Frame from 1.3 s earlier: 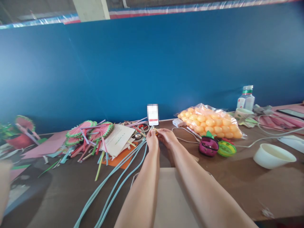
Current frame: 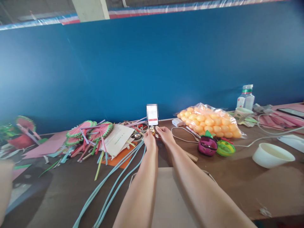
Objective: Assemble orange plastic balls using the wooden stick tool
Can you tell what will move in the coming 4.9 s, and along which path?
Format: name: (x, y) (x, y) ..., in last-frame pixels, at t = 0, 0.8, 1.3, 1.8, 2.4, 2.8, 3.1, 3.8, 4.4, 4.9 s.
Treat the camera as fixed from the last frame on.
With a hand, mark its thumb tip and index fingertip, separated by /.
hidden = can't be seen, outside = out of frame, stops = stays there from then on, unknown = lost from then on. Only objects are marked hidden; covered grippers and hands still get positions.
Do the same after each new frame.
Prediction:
wooden-handled hammer tool: (189, 155) (174, 138) (171, 136) (172, 136) (172, 136) (172, 136) (172, 134) (171, 135) (171, 135) (175, 141)
left hand: (148, 129)/(152, 130) (142, 132)/(145, 132) stops
right hand: (156, 127)/(158, 131) (163, 131)/(162, 127) (161, 131)/(158, 127) (160, 132)/(157, 129) (161, 132)/(157, 130) (160, 132)/(157, 129) (162, 129)/(159, 125) (161, 132)/(157, 128) (161, 132)/(157, 129) (163, 134)/(160, 130)

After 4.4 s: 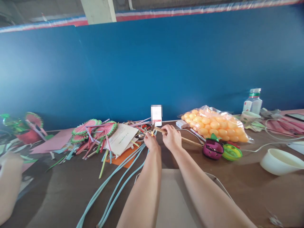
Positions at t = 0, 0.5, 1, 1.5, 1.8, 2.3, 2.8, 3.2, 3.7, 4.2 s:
small orange plastic ball: (152, 134) (151, 134) (155, 130) (160, 129) (161, 128) (160, 128) (161, 129) (160, 129) (159, 132) (160, 134)
wooden-handled hammer tool: (176, 136) (179, 142) (179, 149) stops
left hand: (147, 132)/(150, 133) (146, 132)/(149, 133) (149, 129)/(153, 129) (157, 125)/(159, 125) (158, 126)/(160, 125) (160, 126)/(160, 126) (156, 126)/(156, 127) (157, 127)/(156, 128) (155, 127)/(155, 129) (157, 131)/(158, 132)
right hand: (166, 133)/(162, 130) (168, 135)/(165, 131) (165, 139)/(164, 137) (163, 127)/(162, 126) (163, 126)/(162, 126) (163, 127)/(161, 126) (164, 125)/(161, 129) (162, 127)/(161, 127) (165, 127)/(163, 128) (169, 129)/(166, 129)

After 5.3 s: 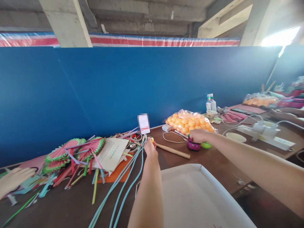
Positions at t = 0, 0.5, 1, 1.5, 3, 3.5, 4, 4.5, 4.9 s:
right hand: (197, 142)/(195, 143) (195, 138)/(195, 140) (189, 133)/(190, 133) (154, 134)/(155, 134) (151, 136)/(152, 135) stops

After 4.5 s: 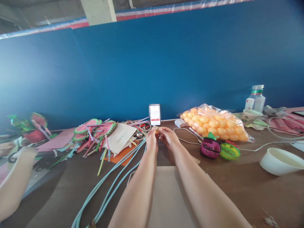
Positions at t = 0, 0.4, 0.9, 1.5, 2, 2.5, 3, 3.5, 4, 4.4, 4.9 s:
small orange plastic ball: (157, 131) (157, 131) (157, 131) (157, 132) (157, 132) (157, 131) (157, 131) (157, 132) (159, 131) (158, 132) (152, 134)
wooden-handled hammer tool: (196, 160) (196, 160) (196, 160) (196, 160) (196, 160) (196, 160) (196, 160) (196, 160) (196, 160) (196, 160) (177, 148)
left hand: (155, 127)/(157, 128) (155, 127)/(157, 128) (155, 126)/(157, 129) (155, 126)/(157, 129) (155, 126)/(157, 129) (155, 126)/(158, 129) (156, 127)/(158, 130) (155, 127)/(157, 128) (156, 126)/(159, 129) (155, 127)/(157, 130) (148, 131)/(150, 132)
right hand: (158, 129)/(159, 129) (158, 129)/(160, 130) (158, 129)/(160, 130) (158, 129)/(160, 130) (159, 130)/(160, 130) (159, 129)/(160, 129) (158, 130)/(160, 131) (160, 129)/(160, 130) (158, 129)/(161, 131) (159, 128)/(160, 130) (164, 140)/(163, 137)

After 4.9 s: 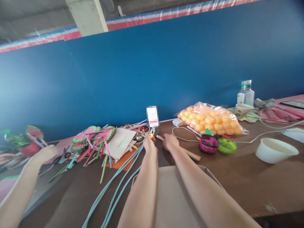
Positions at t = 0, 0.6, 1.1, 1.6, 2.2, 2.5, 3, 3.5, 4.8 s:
wooden-handled hammer tool: (177, 147) (173, 137) (172, 139) (173, 139) (173, 138) (173, 138) (172, 139) (172, 139) (177, 150)
right hand: (163, 140)/(163, 138) (162, 132)/(159, 127) (160, 133)/(157, 130) (161, 133)/(158, 129) (161, 133)/(158, 129) (161, 134)/(158, 130) (162, 134)/(158, 130) (161, 134)/(158, 130) (162, 134)/(161, 131)

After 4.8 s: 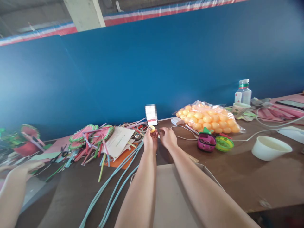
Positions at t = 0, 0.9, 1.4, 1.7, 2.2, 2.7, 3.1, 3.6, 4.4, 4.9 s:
small orange plastic ball: (152, 130) (156, 128) (156, 127) (157, 127) (158, 128) (158, 128) (158, 128) (158, 129) (157, 131) (157, 132)
left hand: (148, 128)/(150, 127) (151, 125)/(155, 124) (158, 125)/(157, 123) (160, 126)/(159, 123) (157, 126)/(156, 124) (155, 125)/(157, 125) (156, 125)/(157, 125) (157, 125)/(157, 126) stops
right hand: (161, 132)/(159, 130) (159, 126)/(157, 126) (158, 125)/(157, 127) (160, 124)/(159, 127) (160, 124)/(159, 127) (160, 124)/(159, 127) (159, 124)/(158, 127) (158, 126)/(158, 128) (158, 127)/(159, 131) (156, 129)/(157, 131)

